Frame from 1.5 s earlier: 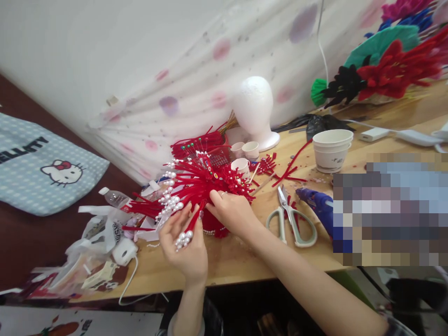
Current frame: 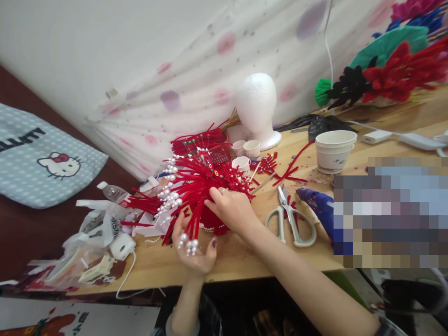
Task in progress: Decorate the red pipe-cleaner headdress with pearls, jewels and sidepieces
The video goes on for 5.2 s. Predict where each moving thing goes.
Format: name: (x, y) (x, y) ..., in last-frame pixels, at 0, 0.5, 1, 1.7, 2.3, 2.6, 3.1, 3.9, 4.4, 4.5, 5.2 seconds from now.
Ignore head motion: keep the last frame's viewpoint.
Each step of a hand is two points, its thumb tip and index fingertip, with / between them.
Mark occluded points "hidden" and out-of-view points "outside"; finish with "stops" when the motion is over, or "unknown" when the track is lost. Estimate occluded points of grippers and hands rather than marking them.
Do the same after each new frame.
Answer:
red pipe-cleaner headdress with pearls: (209, 190) (208, 191) (209, 192) (205, 194) (201, 195) (202, 194) (199, 193) (199, 196) (197, 200) (196, 200) (198, 197)
left hand: (212, 231)/(185, 214) (192, 216)/(189, 211) (192, 218)/(192, 214) (198, 217)/(194, 214) (199, 221)/(198, 218) (202, 222)/(197, 217) (199, 228)/(192, 216) (199, 229)/(195, 218) (200, 228)/(188, 216) (198, 226)/(184, 216) (189, 216)/(184, 210)
right hand: (206, 200)/(214, 199) (207, 200)/(215, 200) (207, 200)/(214, 200) (214, 217)/(209, 206) (206, 219)/(200, 228) (211, 202)/(212, 216) (202, 231)/(200, 225) (209, 236)/(204, 243) (221, 203)/(225, 228) (208, 178)/(206, 167) (211, 191)/(203, 185)

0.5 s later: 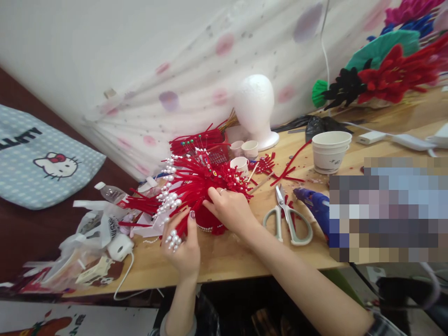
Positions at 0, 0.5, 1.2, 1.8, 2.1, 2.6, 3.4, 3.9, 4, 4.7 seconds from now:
red pipe-cleaner headdress with pearls: (206, 190) (207, 191) (204, 194) (199, 194) (200, 194) (198, 193) (198, 196) (196, 199) (195, 200) (196, 196)
left hand: (190, 215)/(188, 211) (191, 217)/(190, 214) (197, 216)/(192, 214) (197, 220)/(196, 218) (201, 221)/(196, 217) (197, 227)/(190, 215) (198, 228)/(193, 217) (198, 227)/(187, 215) (196, 226)/(182, 215) (187, 215)/(183, 210)
right hand: (205, 200)/(213, 199) (206, 200)/(213, 199) (213, 216)/(207, 205) (204, 218)/(199, 227) (209, 202)/(210, 215) (201, 230)/(199, 225) (207, 235)/(203, 242) (219, 202)/(223, 226) (207, 177)/(204, 167) (210, 191)/(201, 184)

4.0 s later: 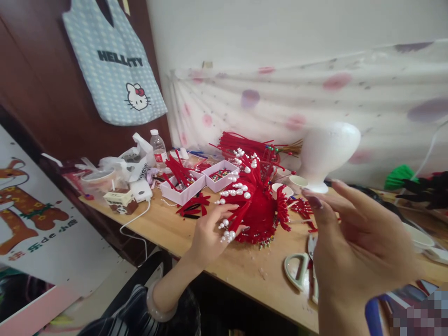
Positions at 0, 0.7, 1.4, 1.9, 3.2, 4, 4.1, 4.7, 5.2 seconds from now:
left hand: (242, 225)/(238, 208) (237, 210)/(235, 202) (242, 203)/(236, 196) (243, 197)/(234, 192) (246, 189)/(234, 175) (249, 194)/(241, 191) (249, 194)/(244, 192) (248, 193)/(241, 195) (251, 193)/(247, 193)
right hand: (319, 201)/(325, 191) (269, 203)/(262, 192) (248, 205)/(254, 205) (246, 203)/(252, 203) (247, 202)/(252, 196) (248, 203)/(251, 196) (248, 204)/(251, 196) (249, 201)/(251, 197) (250, 201)/(251, 197)

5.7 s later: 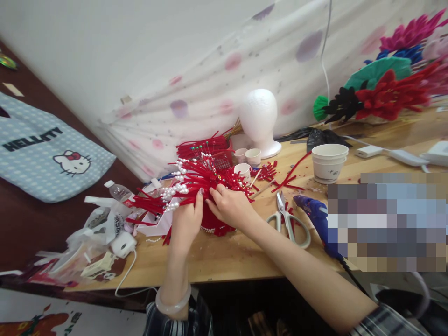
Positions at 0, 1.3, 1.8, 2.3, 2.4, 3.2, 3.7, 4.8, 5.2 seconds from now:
red pipe-cleaner headdress with pearls: (210, 192) (210, 192) (211, 192) (208, 194) (209, 196) (212, 197) (184, 204) (210, 198) (211, 197)
right hand: (208, 199)/(211, 193) (208, 201)/(213, 198) (207, 201)/(212, 200) (219, 197)/(210, 200) (223, 189)/(218, 191) (252, 160)/(243, 173) (232, 241)/(223, 265) (222, 216)/(217, 219) (214, 219)/(206, 215)

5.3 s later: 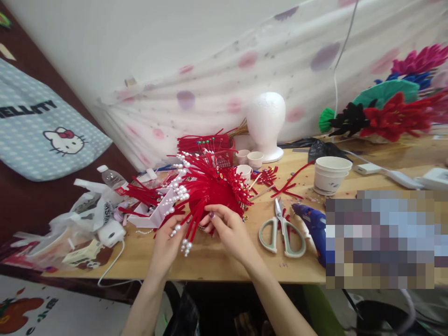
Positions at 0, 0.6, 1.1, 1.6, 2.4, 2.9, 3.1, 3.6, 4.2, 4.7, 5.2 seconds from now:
left hand: (190, 222)/(191, 219) (210, 220)/(199, 209) (197, 209)/(192, 206) (201, 202)/(196, 203) (197, 195)/(194, 197) (199, 195)/(196, 197) (200, 195)/(197, 197) (200, 196)/(199, 198) (201, 196)/(200, 200) (200, 194)/(196, 193) (200, 201)/(190, 196)
right hand: (210, 214)/(203, 210) (212, 216)/(203, 208) (214, 222)/(204, 211) (215, 227)/(206, 213) (214, 229)/(205, 217) (215, 229)/(208, 209) (218, 227)/(219, 198) (218, 230)/(220, 198) (217, 230)/(220, 199) (218, 231)/(219, 199) (219, 225)/(222, 197)

